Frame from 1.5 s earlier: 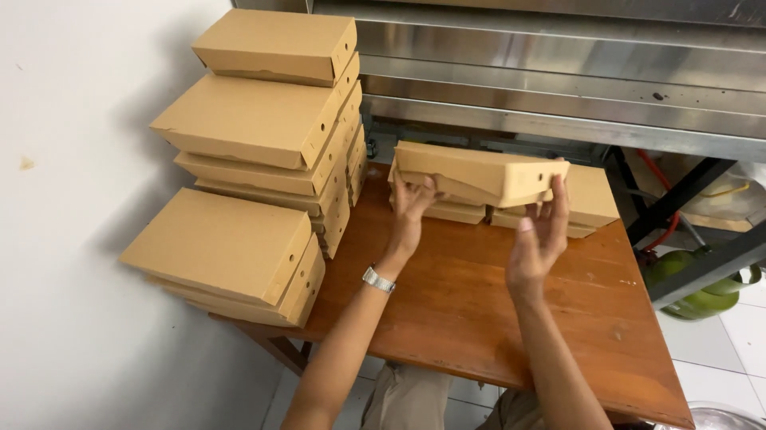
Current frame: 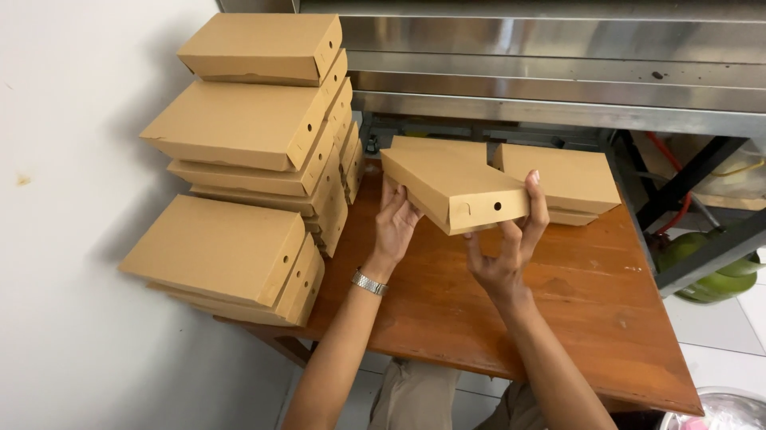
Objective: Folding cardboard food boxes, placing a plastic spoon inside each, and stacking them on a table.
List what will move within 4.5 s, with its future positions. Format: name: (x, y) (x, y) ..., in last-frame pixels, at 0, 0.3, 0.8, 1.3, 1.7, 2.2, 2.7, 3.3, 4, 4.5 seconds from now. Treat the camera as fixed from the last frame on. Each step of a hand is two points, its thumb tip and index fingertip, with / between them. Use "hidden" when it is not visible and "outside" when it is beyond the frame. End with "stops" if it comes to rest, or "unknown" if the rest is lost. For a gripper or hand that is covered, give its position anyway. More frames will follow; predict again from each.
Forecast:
brown cardboard food box: (455, 189) (454, 191) (454, 196) (457, 192) (476, 173) (471, 173) (471, 175) (469, 161) (494, 197) (476, 142)
left hand: (400, 188)/(400, 160) (400, 186)/(408, 160) (397, 190)/(420, 182) (386, 181)/(418, 167) (419, 188)/(413, 163) (412, 228)/(406, 162) (404, 195)/(393, 164) (418, 193)/(399, 163) (481, 274)/(469, 228) (447, 178)/(404, 133)
right hand: (465, 222)/(494, 203) (465, 230)/(487, 208) (469, 236)/(480, 227) (465, 239)/(499, 221) (517, 225)/(544, 195) (547, 185)/(531, 182) (574, 186)/(532, 202) (533, 185)/(533, 168) (575, 186)/(532, 170) (538, 186)/(546, 155)

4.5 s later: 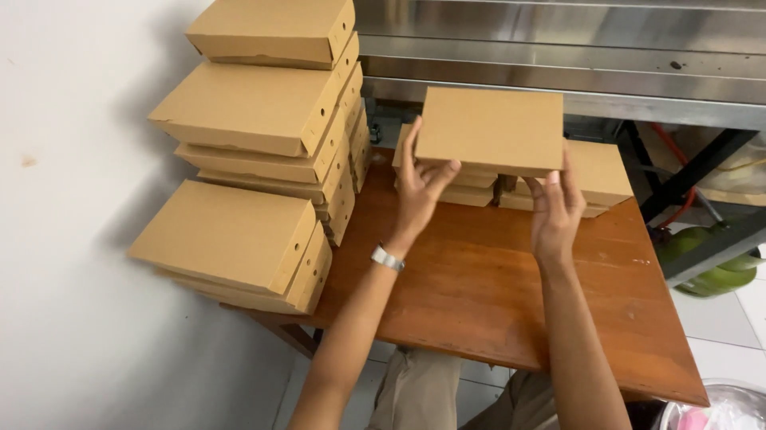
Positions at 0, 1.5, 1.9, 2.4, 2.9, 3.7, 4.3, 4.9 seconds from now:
brown cardboard food box: (491, 129) (447, 134) stops
brown cardboard food box: (245, 107) (245, 107) (245, 107) (236, 110) (330, 94) (494, 197) (492, 240) (516, 224)
left hand: (462, 165)/(417, 118) (442, 196)/(428, 179) (318, 199)/(303, 196) (313, 147)/(286, 109) (383, 217)/(387, 198) (496, 191)/(469, 122) (495, 212)/(489, 174) (438, 193)/(457, 167)
right hand: (553, 175)/(562, 143) (501, 185)/(512, 164) (508, 196)/(505, 184) (510, 204)/(502, 199) (522, 192)/(497, 190) (510, 185)/(496, 164) (508, 211)/(505, 162) (604, 178)/(559, 174)

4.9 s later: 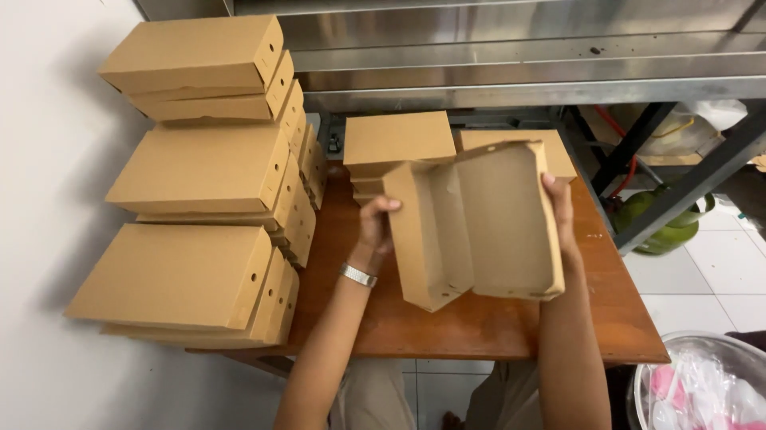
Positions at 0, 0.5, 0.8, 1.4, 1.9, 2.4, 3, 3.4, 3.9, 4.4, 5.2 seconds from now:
brown cardboard food box: (473, 227) (489, 255) (479, 299) (477, 241) (463, 236) (462, 228) (465, 222) (466, 218) (456, 222) (451, 243) (449, 262)
wrapped white plastic spoon with pink packet: hidden hidden hidden hidden hidden (690, 312) (453, 233) (456, 256) (449, 259) stops
left hand: (396, 205)/(411, 177) (380, 188)/(434, 186) (455, 252)/(448, 211) (449, 198)/(437, 189) (438, 199)/(430, 191) (415, 190)/(413, 187) (420, 187)/(418, 184) (417, 186)/(415, 183) (416, 179)/(399, 172) (393, 224)/(382, 214) (380, 247)/(398, 228)
right hand: (543, 175)/(505, 173) (551, 264)/(578, 195) (532, 241)/(522, 204) outside outside (728, 292)/(735, 284) (442, 239)/(445, 221) (445, 254)/(441, 236) (503, 205)/(526, 202) (506, 237)/(502, 216) (504, 249)/(490, 224)

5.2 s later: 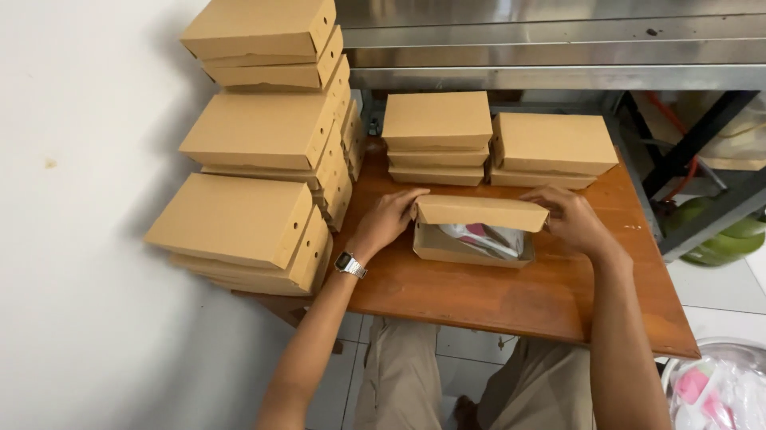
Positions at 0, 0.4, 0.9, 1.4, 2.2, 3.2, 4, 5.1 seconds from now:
brown cardboard food box: (478, 229) (475, 228) (476, 241) (538, 122) (521, 105) (478, 87) (510, 53) (511, 53)
left hand: (412, 209)/(430, 192) (404, 227)/(428, 199) (497, 238)/(493, 191) (503, 80)/(535, 1) (505, 58)/(523, 9) (461, 82)/(463, 79) (477, 91)/outside (472, 77)/(518, 64)
right hand: (535, 224)/(523, 198) (529, 283)/(514, 202) (506, 257)/(517, 182) (593, 73)/(605, 23) (568, 72)/(563, 55) (445, 222)/(438, 178) (506, 179)/(510, 165) (557, 87)/outside

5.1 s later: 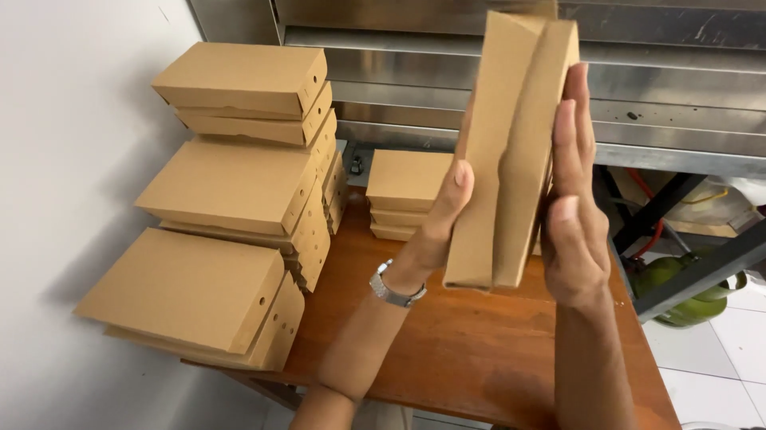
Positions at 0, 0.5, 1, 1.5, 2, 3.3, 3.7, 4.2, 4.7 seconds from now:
brown cardboard food box: (512, 149) (535, 149) (547, 144) (539, 141) (544, 161) (501, 206) (478, 233) (468, 227) (490, 200)
left hand: (467, 166)/(514, 151) (454, 170)/(500, 122) (474, 179)/(467, 108) (486, 202)/(452, 85) (506, 205)/(508, 142) (434, 277)/(411, 179) (399, 198)/(436, 192) (351, 189)/(405, 162) (428, 218)/(394, 177)
right hand: (568, 202)/(565, 101) (536, 175)/(659, 76) (615, 145)/(638, 95) (605, 163)/(602, 117) (566, 147)/(566, 118) (522, 235)/(607, 229) (479, 301)/(525, 295) (503, 324)/(511, 271) (548, 238)/(559, 224)

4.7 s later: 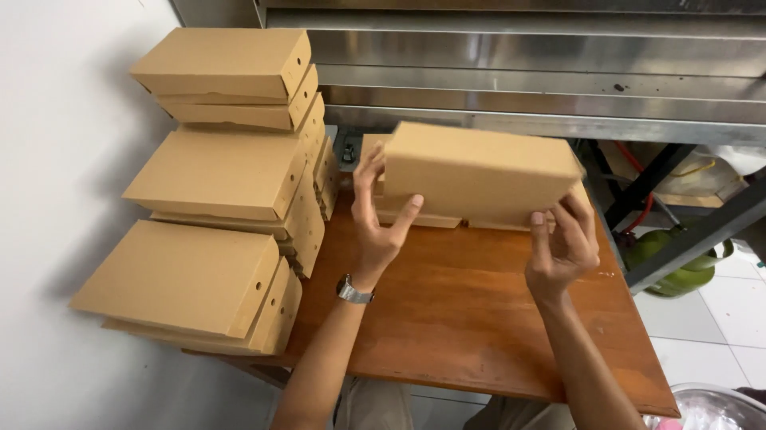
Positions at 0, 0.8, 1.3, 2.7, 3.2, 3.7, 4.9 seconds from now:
brown cardboard food box: (481, 176) (497, 169) (562, 163) (538, 168) stops
brown cardboard food box: (221, 63) (221, 63) (221, 63) (221, 63) (221, 63) (221, 63) (498, 260)
left hand: (420, 197)/(384, 157) (438, 231)/(431, 169) (415, 186)/(410, 171) (414, 194)/(414, 175) (237, 302)/(248, 297) (195, 130)/(180, 95) (477, 273)/(506, 275)
right hand: (539, 212)/(550, 198) (572, 186)/(545, 173) (616, 185)/(610, 185) (543, 196)/(569, 173) (539, 201)/(570, 182) unknown

